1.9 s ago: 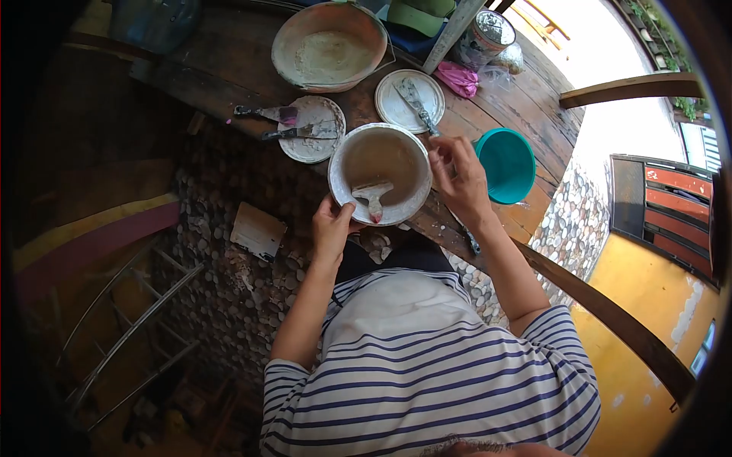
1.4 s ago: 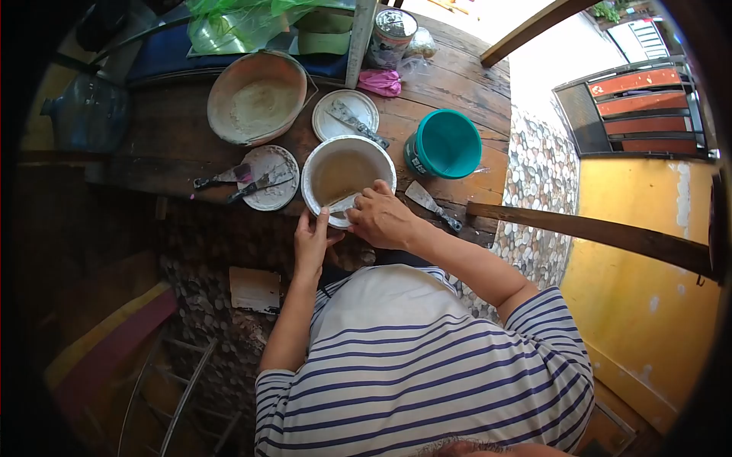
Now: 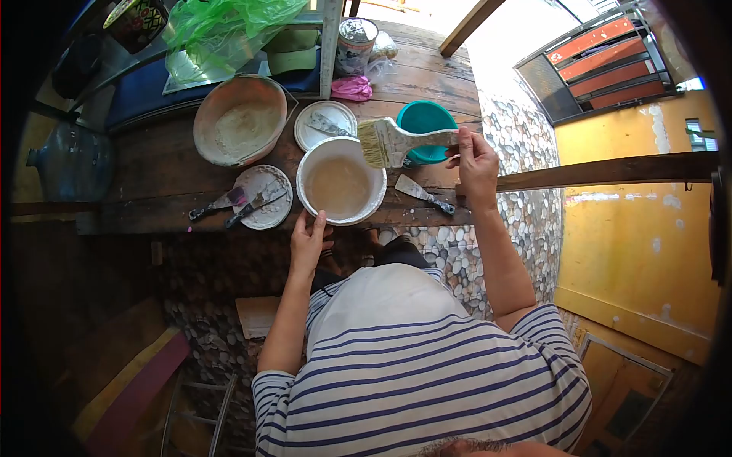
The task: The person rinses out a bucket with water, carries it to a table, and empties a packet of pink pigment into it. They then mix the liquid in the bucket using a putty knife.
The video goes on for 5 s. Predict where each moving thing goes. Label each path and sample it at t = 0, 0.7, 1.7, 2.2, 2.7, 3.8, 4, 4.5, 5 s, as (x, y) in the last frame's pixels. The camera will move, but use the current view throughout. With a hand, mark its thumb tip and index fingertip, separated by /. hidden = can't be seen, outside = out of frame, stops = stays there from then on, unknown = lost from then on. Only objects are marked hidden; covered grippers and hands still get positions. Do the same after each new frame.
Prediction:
paintbrush with red-tipped handle: (403, 139) (438, 126) (427, 141) (422, 148) stops
pink pigment packet: (351, 88) (351, 88) (351, 88) (351, 88) (353, 85) (403, 189) (384, 203) (370, 202) (368, 190)
left hand: (323, 213)/(316, 208) (292, 221)/(291, 220) (283, 277)/(284, 277) (288, 257)/(288, 260) (287, 254)/(288, 254) (436, 247)/(387, 133) (428, 230)/(401, 184) (397, 212)/(380, 202) (390, 202)/(376, 199)
right hand: (464, 129)/(450, 141) (458, 117)/(461, 119) (342, 78)/(343, 78) (347, 81)/(347, 83) (362, 74)/(362, 71) (422, 135)/(415, 130) (372, 160)/(371, 159) (367, 204)/(379, 186) (365, 207)/(361, 191)

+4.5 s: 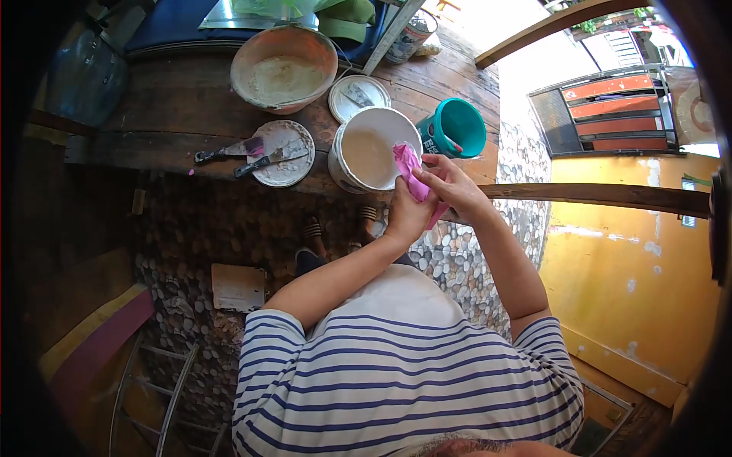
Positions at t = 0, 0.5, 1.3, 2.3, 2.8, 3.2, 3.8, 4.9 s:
pink pigment packet: (413, 174) (410, 163) (409, 160) (410, 153) stops
left hand: (437, 190)/(418, 177) (427, 180)/(410, 176) (442, 183)/(424, 167) (445, 181)/(421, 164) (444, 182)/(421, 166) (443, 175)/(426, 164) (448, 176)/(436, 176) (445, 167)/(436, 172)
right hand: (417, 173)/(422, 162) (412, 176)/(405, 162) (403, 168)/(407, 152) (411, 157)/(409, 153) (412, 155)/(409, 152) stops

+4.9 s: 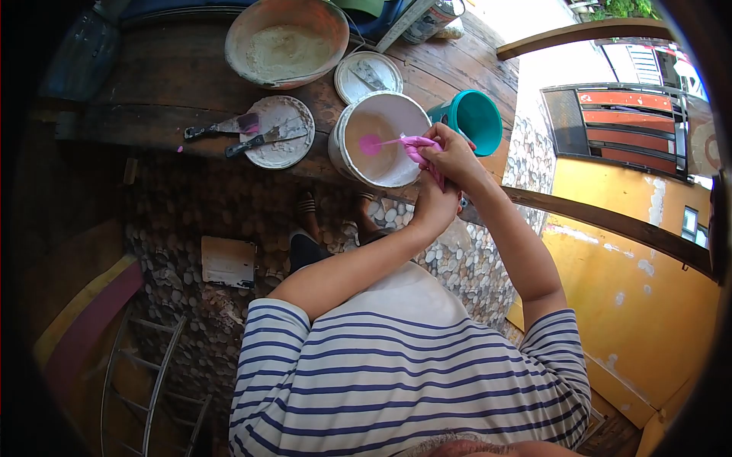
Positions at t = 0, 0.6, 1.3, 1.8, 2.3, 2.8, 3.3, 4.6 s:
left hand: (458, 171)/(447, 173) (456, 173)/(446, 171) (458, 174)/(445, 160) (459, 172)/(450, 165) (447, 166)/(452, 173) (445, 166)/(450, 172) (434, 156)/(447, 163) (437, 161)/(437, 148)

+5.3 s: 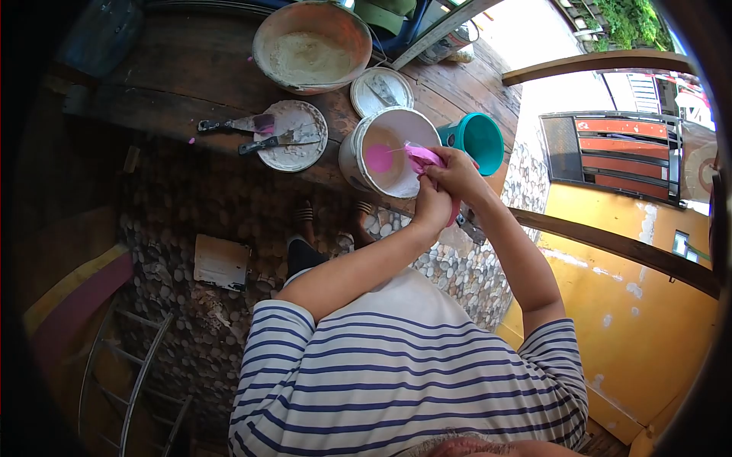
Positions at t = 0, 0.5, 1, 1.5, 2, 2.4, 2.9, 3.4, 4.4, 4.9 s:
pink pigment packet: (424, 159) (425, 157) (425, 156) (425, 157) (426, 160) (427, 163) (429, 160) (430, 164) (428, 175) (428, 176)
left hand: (444, 180)/(443, 172) (450, 176)/(453, 177) (451, 180)/(452, 179) (450, 180)/(450, 177) (450, 181)/(453, 183) stops
right hand: (427, 169)/(422, 154) (426, 162)/(423, 156) (417, 163)/(424, 157) (421, 162)/(423, 163) (424, 162)/(420, 158) (420, 149)/(420, 154) (419, 154)/(421, 159) (424, 157)/(424, 155) (416, 156)/(416, 155) (413, 155)/(416, 158)

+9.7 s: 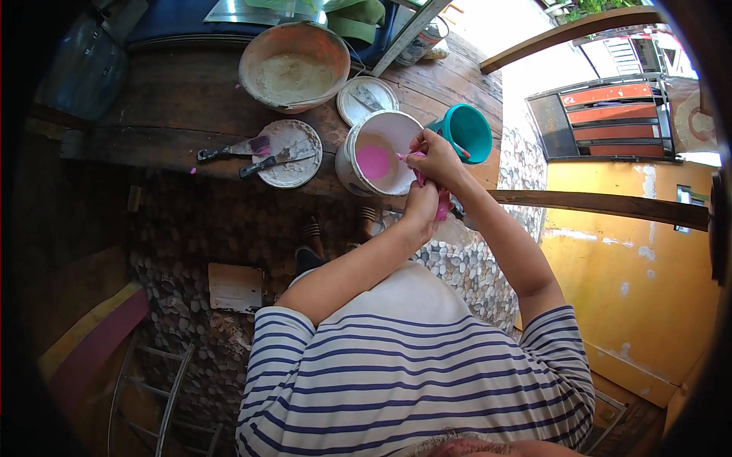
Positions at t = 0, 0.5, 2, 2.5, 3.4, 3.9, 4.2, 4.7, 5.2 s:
pink pigment packet: (420, 173) (428, 172) (470, 157) (529, 89) (384, 79) (378, 82) stops
left hand: (439, 175)/(445, 178) (444, 173)/(440, 173) (441, 160)/(435, 148) (426, 98)/(407, 70) (294, 216)/(296, 215) (309, 223)/(311, 221) (308, 227)/(309, 226) (291, 222)/(292, 220) (215, 157)/(216, 139)
right hand: (408, 158)/(414, 146) (419, 159)/(422, 150) (487, 127)/(481, 123) (539, 71)/(529, 61) (397, 67)/(396, 66) (389, 71)/(390, 70) (386, 70)/(386, 69) (402, 68)/(403, 65) (468, 125)/(461, 120)

